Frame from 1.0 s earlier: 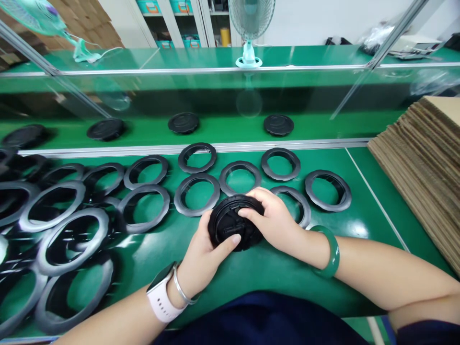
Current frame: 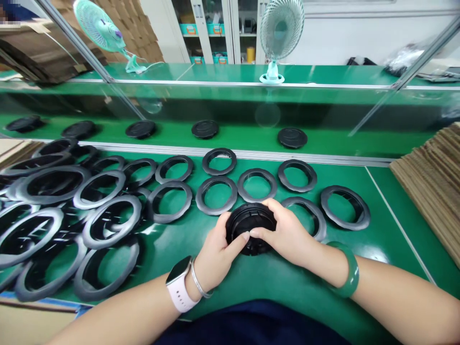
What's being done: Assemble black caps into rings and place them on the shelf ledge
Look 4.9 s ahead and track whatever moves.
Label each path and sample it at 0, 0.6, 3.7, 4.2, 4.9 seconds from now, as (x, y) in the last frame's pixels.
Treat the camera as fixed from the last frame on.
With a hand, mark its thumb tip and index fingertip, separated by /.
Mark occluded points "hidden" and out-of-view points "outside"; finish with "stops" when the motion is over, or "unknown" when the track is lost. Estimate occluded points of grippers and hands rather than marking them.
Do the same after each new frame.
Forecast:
black ring with fitted cap: (251, 228) (344, 131) hidden hidden hidden
left hand: (247, 231)/(243, 218) (238, 226)/(236, 202) unknown
right hand: (252, 231)/(255, 212) (340, 138)/(342, 130) unknown

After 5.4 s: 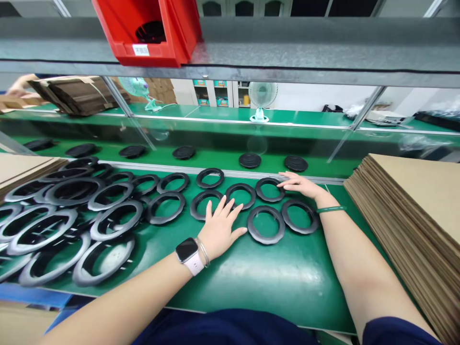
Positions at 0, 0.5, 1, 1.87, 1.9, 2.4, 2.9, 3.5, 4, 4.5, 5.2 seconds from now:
black plastic ring: (210, 178) (210, 178) (224, 181) (239, 185) stops
black plastic ring: (207, 205) (207, 205) (207, 205) (201, 186) stops
black plastic ring: (239, 197) (257, 197) (263, 200) stops
black plastic ring: (270, 190) (296, 187) stops
black plastic ring: hidden hidden hidden hidden hidden hidden hidden (224, 231) (233, 229) (233, 221) (233, 216)
left hand: (245, 228)/(243, 206) (268, 219)/(266, 202) (244, 199)/(237, 185) (210, 196)/(216, 183) (210, 195)/(215, 181) (108, 192)/(98, 189) (105, 172)/(105, 170) (216, 216)/(219, 201) (235, 220)/(234, 197) (234, 233)/(234, 203) (120, 176)/(115, 170)
right hand: (284, 188)/(281, 185) (306, 176)/(303, 183) (307, 174)/(302, 175) stops

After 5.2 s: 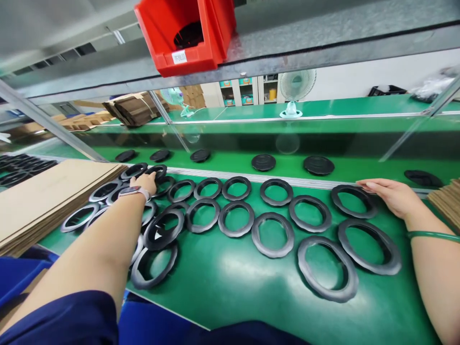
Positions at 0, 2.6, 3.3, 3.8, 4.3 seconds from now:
black plastic ring: (154, 174) hidden (275, 262) (277, 258) (278, 258)
round black cap: hidden (389, 172) (289, 260) (280, 260) (279, 261)
right hand: (364, 186)/(360, 182) (391, 165)/(394, 170) (294, 265)/(283, 261) (288, 266)/(284, 269) (290, 267)/(281, 265)

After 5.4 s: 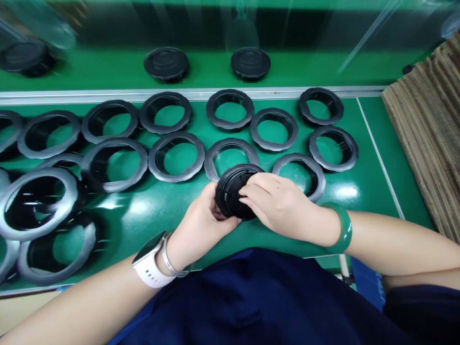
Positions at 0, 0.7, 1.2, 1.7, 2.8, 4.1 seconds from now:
black plastic ring: (241, 192) (241, 191) (241, 193) (244, 199) (240, 201) (315, 101)
round black cap: (241, 195) (242, 193) (242, 195) (244, 202) (241, 204) (319, 100)
left hand: (241, 216)/(233, 191) (243, 215)/(232, 189) (245, 219)/(232, 187) (249, 226)/(232, 188) (234, 206)/(230, 187) (237, 194)/(243, 177)
right hand: (249, 197)/(246, 198) (247, 196)/(239, 188) (249, 199)/(234, 188) (254, 175)/(245, 169) (244, 205)/(241, 178) (344, 83)/(325, 86)

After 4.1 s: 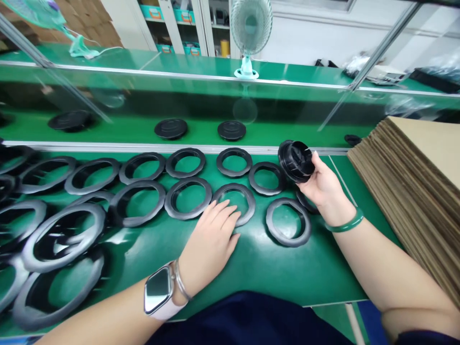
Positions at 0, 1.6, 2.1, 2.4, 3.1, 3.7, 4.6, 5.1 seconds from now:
black plastic ring: (234, 204) (242, 215) (236, 217) stops
round black cap: hidden (325, 137) (286, 156) (236, 216) stops
left hand: (236, 232)/(243, 217) (242, 224)/(237, 221) (234, 240)/(226, 227) (237, 239)/(228, 214) stops
right hand: (312, 153)/(300, 153) (324, 134)/(329, 134) (286, 154)/(285, 151) (240, 218)/(237, 215) (243, 219)/(236, 218) (239, 219)/(237, 219) (241, 221)/(239, 223) (246, 220)/(239, 226)

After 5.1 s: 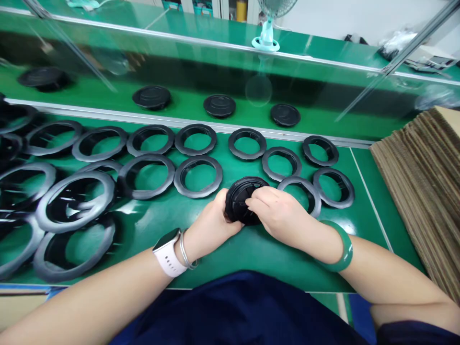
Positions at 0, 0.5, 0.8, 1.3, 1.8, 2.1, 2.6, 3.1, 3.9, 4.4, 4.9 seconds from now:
left hand: (244, 222)/(241, 199) (244, 224)/(245, 191) (247, 228)/(248, 197) (246, 227)/(244, 196) (247, 225)/(241, 198) (250, 225)/(239, 199) (248, 225)/(238, 194) (248, 224)/(237, 192) (251, 226)/(240, 202) stops
right hand: (258, 205)/(250, 210) (254, 207)/(248, 207) (255, 207)/(248, 208) (251, 205)/(249, 204) (254, 206)/(251, 207) (258, 206)/(246, 201) (252, 207)/(242, 195) (254, 207)/(243, 196) (253, 209)/(253, 211) (252, 208)/(251, 210) (253, 206)/(247, 202)

